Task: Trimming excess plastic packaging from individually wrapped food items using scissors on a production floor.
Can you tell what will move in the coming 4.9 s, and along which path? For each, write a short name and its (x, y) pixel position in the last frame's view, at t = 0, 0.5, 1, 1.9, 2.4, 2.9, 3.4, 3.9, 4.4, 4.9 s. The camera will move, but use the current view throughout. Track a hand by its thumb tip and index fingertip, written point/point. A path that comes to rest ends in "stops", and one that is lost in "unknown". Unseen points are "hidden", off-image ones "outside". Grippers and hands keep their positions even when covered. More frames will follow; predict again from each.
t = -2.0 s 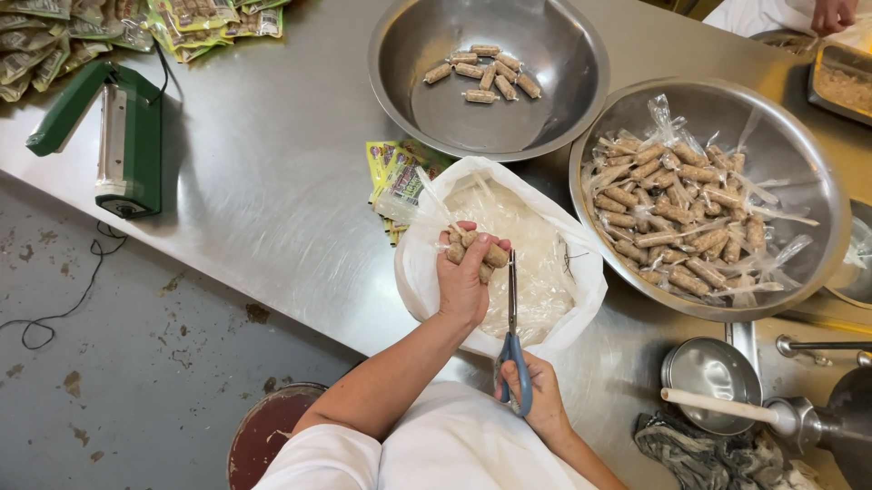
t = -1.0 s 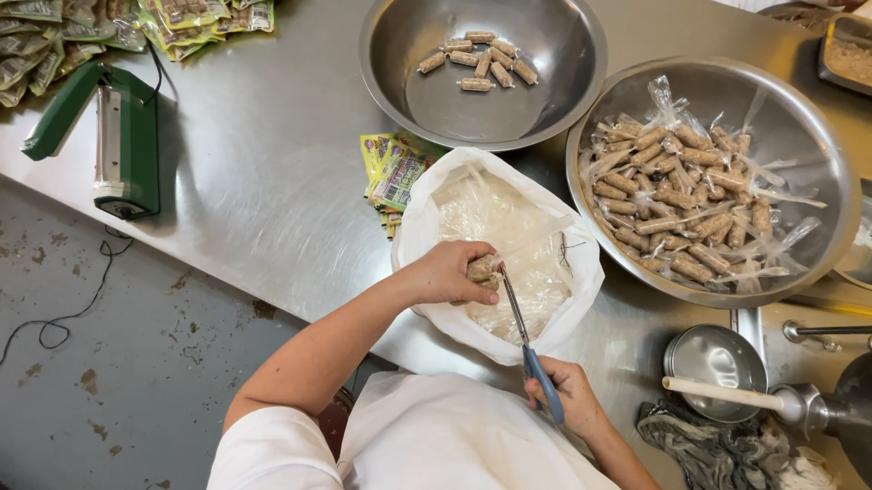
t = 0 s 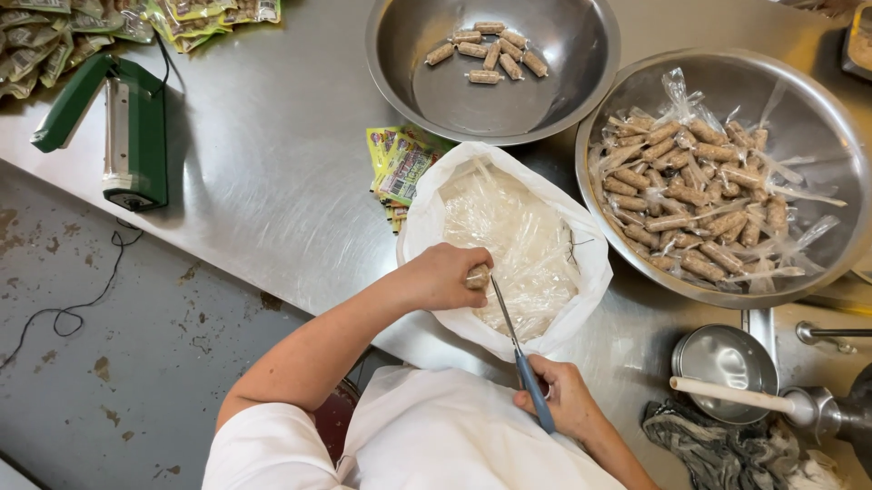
blue-handled scissors: (519, 353) (517, 351) (561, 340) (661, 248) (702, 255) (665, 244) (716, 229) (821, 366) (816, 379) (778, 365)
white plastic bag of wrapper scraps: (504, 249) (504, 249) (504, 249) (515, 245) (537, 255) (535, 259) (527, 254) stops
bunch of wrapped brown food rolls: (477, 276) (479, 283) (486, 174) hidden hidden hidden hidden hidden hidden hidden
left hand: (484, 304)/(488, 275) (467, 296)/(476, 284) (482, 194)/(491, 164) (494, 233)/(500, 225) (514, 250)/(530, 228) (460, 232)/(471, 213) (466, 213)/(494, 178) (697, 177)/(702, 176) (635, 170)/(637, 167) (629, 189)/(624, 179)
right hand: (510, 392)/(534, 394) (520, 382)/(526, 402) (561, 375)/(559, 383) (607, 277)/(621, 248) (653, 271)/(665, 276) (627, 259)/(657, 250) (699, 223)/(709, 231) (791, 401)/(740, 365) (787, 407)/(730, 383) (761, 391)/(703, 372)

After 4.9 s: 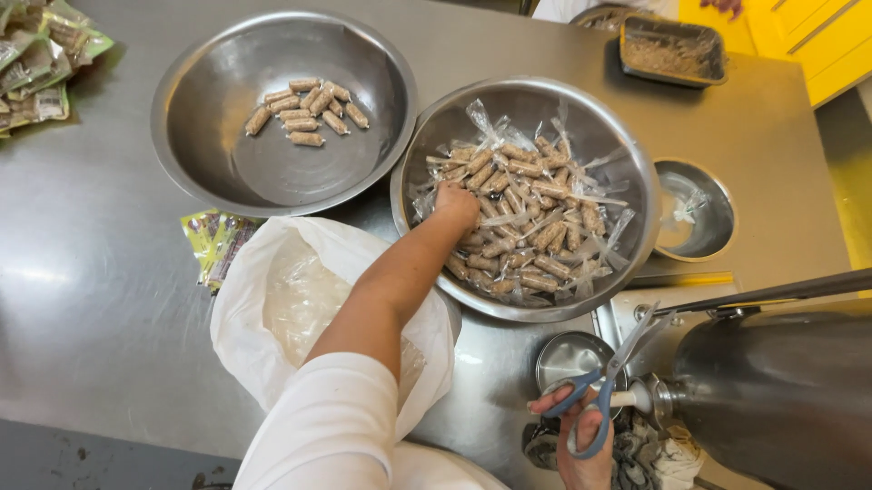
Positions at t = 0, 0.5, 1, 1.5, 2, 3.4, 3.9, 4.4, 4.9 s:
blue-handled scissors: (610, 372) (439, 404) (359, 431) (348, 423) (358, 418) (359, 423) (406, 410) (405, 410) (398, 412)
bunch of wrapped brown food rolls: (459, 215) (386, 202) (283, 301) (297, 311) (302, 322) (300, 321) (320, 335) (312, 360) (331, 355)
left hand: (472, 219)/(468, 209) (401, 200)/(411, 182) (286, 290)/(298, 265) (293, 299)/(312, 278) (307, 310)/(315, 297) (295, 307)/(311, 292) (336, 350)/(339, 326) (319, 381)/(340, 361) (323, 374)/(352, 344)
right hand: (597, 404)/(558, 392) (435, 463)/(431, 457) (350, 473)/(362, 485) (336, 461)/(354, 483) (345, 453)/(364, 470) (350, 452)/(366, 489) (396, 452)/(409, 454) (397, 451)/(414, 457) (390, 454)/(410, 457)

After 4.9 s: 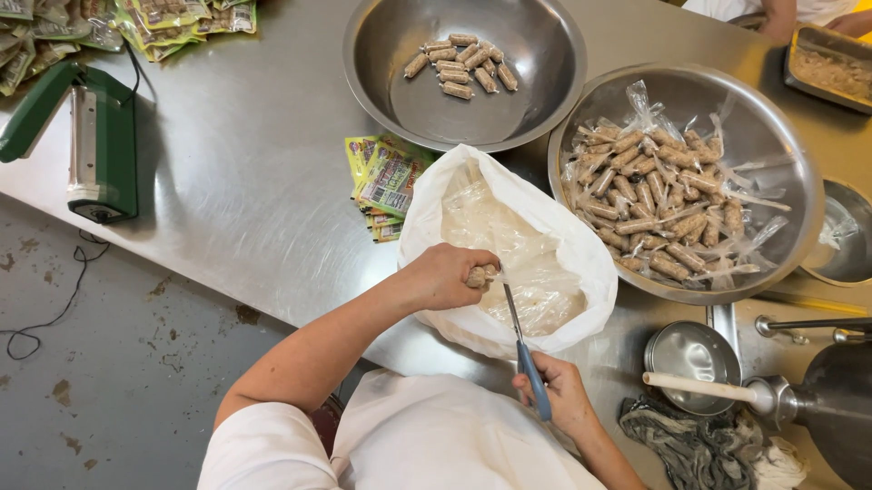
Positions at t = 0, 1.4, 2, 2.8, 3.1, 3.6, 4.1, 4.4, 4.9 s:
blue-handled scissors: (522, 344) (615, 392) (604, 366) (595, 369) (595, 369) (585, 368) (622, 371) (619, 333) (498, 323)
bunch of wrapped brown food rolls: hidden hidden (593, 210) (631, 192) (617, 226) (633, 240) (676, 164) (594, 131) (460, 203)
left hand: (475, 290)/(499, 272) (594, 211)/(600, 198) (581, 228)/(601, 215) (641, 199)/(638, 197) (627, 246)/(615, 230) (634, 257)/(628, 242) (682, 186)/(704, 169) (609, 134)/(628, 113) (472, 190)/(461, 172)
right hand: (513, 377)/(524, 387) (611, 423)/(594, 435) (599, 388)/(589, 403) (586, 392)/(583, 406) (585, 389)/(586, 409) (575, 389)/(583, 407) (615, 396)/(598, 412) (610, 376)/(577, 364) (499, 348)/(487, 375)

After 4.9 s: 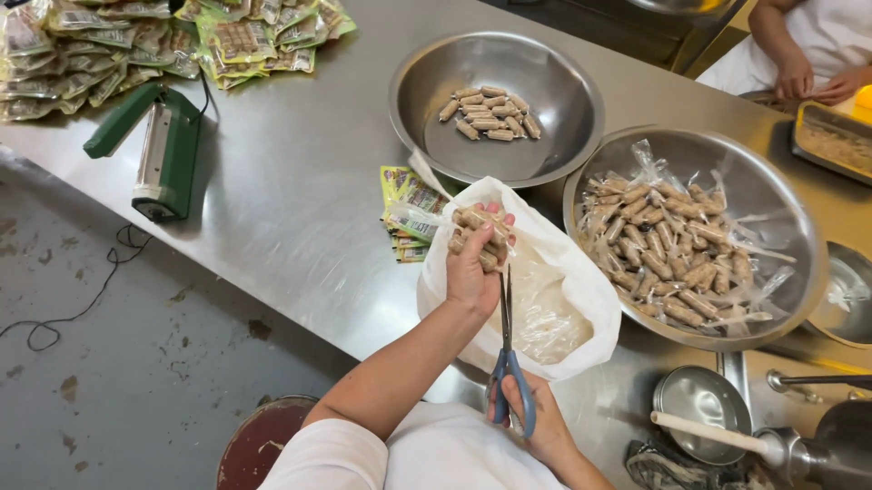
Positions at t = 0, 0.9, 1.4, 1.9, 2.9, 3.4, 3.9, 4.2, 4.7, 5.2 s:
blue-handled scissors: (507, 351) (506, 346) (511, 342) (518, 357) (512, 354) (516, 353) (520, 346) (542, 360) (544, 372) (529, 381)
bunch of wrapped brown food rolls: (480, 235) (485, 250) (489, 260) (485, 253) (486, 261) (496, 280) (498, 279) (499, 257) (501, 291) (509, 272)
left hand: (492, 224)/(482, 208) (499, 240)/(485, 225) (502, 248)/(488, 233) (492, 236)/(488, 228) (485, 243)/(491, 241) (499, 267)/(503, 260) (495, 264)/(512, 260) (521, 280)/(514, 247) (493, 313)/(516, 282) (505, 295)/(513, 252)
right hand: (506, 375)/(492, 403) (496, 371)/(495, 394) (500, 364)/(496, 387) (514, 377)/(502, 406) (505, 377)/(504, 406) (504, 375)/(503, 396) (514, 364)/(502, 397) (521, 392)/(531, 395) (530, 410)/(547, 418) (518, 412)/(528, 419)

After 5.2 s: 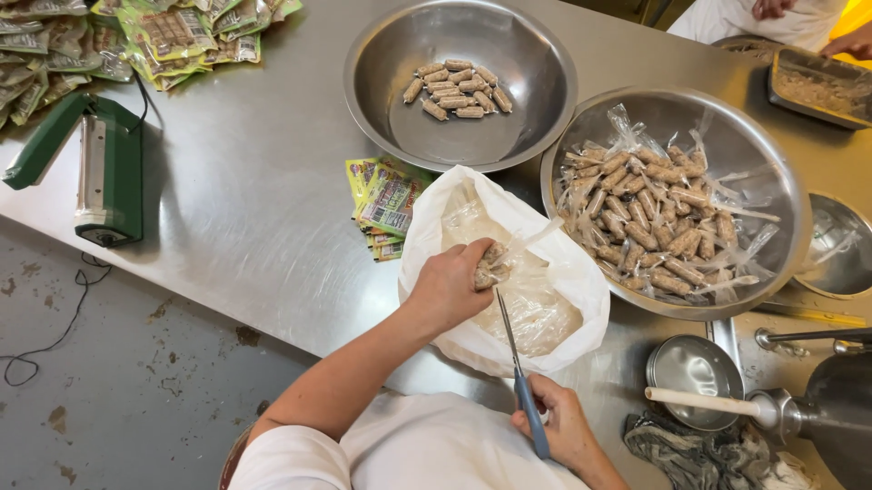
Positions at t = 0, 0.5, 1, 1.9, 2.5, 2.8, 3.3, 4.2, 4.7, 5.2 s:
blue-handled scissors: (520, 376) (520, 356) (524, 356) (529, 361) (529, 360) (543, 363) (600, 396) (614, 389) (609, 373) (602, 352)
bunch of wrapped brown food rolls: (490, 265) (496, 272) (497, 281) (487, 280) (489, 297) (476, 237) hidden hidden hidden hidden
left hand: (488, 290)/(492, 243) (498, 298)/(496, 249) (486, 311)/(503, 260) (475, 303)/(491, 255) (470, 318)/(493, 278) (458, 247)/(477, 221) (615, 211)/(618, 213) (613, 174)/(599, 161) (617, 181)/(599, 163) (627, 144)/(627, 145)
right hand: (512, 410)/(524, 412) (509, 389)/(521, 402) (513, 391)/(534, 404) (516, 396)/(543, 408) (522, 392)/(536, 409) (535, 394)/(541, 412) (588, 421)/(580, 434) (602, 404)/(594, 409) unknown

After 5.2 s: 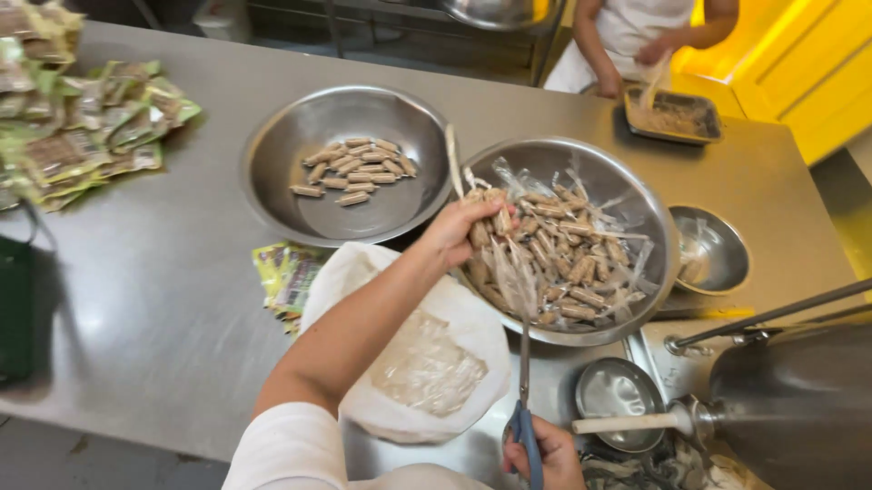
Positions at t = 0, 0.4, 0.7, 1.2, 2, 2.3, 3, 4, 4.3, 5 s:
blue-handled scissors: (523, 404) (442, 419) (413, 435) (410, 437) (414, 415) (415, 412) (444, 439) (445, 437) (449, 439) (439, 441)
bunch of wrapped brown food rolls: (489, 218) (401, 290) (362, 330) (360, 330) (366, 331) (365, 340) (378, 356) (394, 376) (388, 367) (388, 366)
left hand: (503, 204)/(505, 203) (397, 271)/(396, 259) (350, 311)/(356, 298) (339, 311)/(350, 300) (369, 314)/(366, 303) (378, 327)/(359, 318) (390, 382)/(392, 361) (389, 399)/(408, 377) (385, 388)/(403, 366) (379, 377)/(397, 357)
right hand: (508, 445)/(507, 452) (439, 456)/(433, 480) (409, 469)/outside (403, 471)/outside (409, 448)/(408, 465) (407, 444)/(412, 468) (442, 479)/(449, 489) (443, 474)/(453, 485) (444, 479)/(459, 489) (437, 478)/(448, 489)

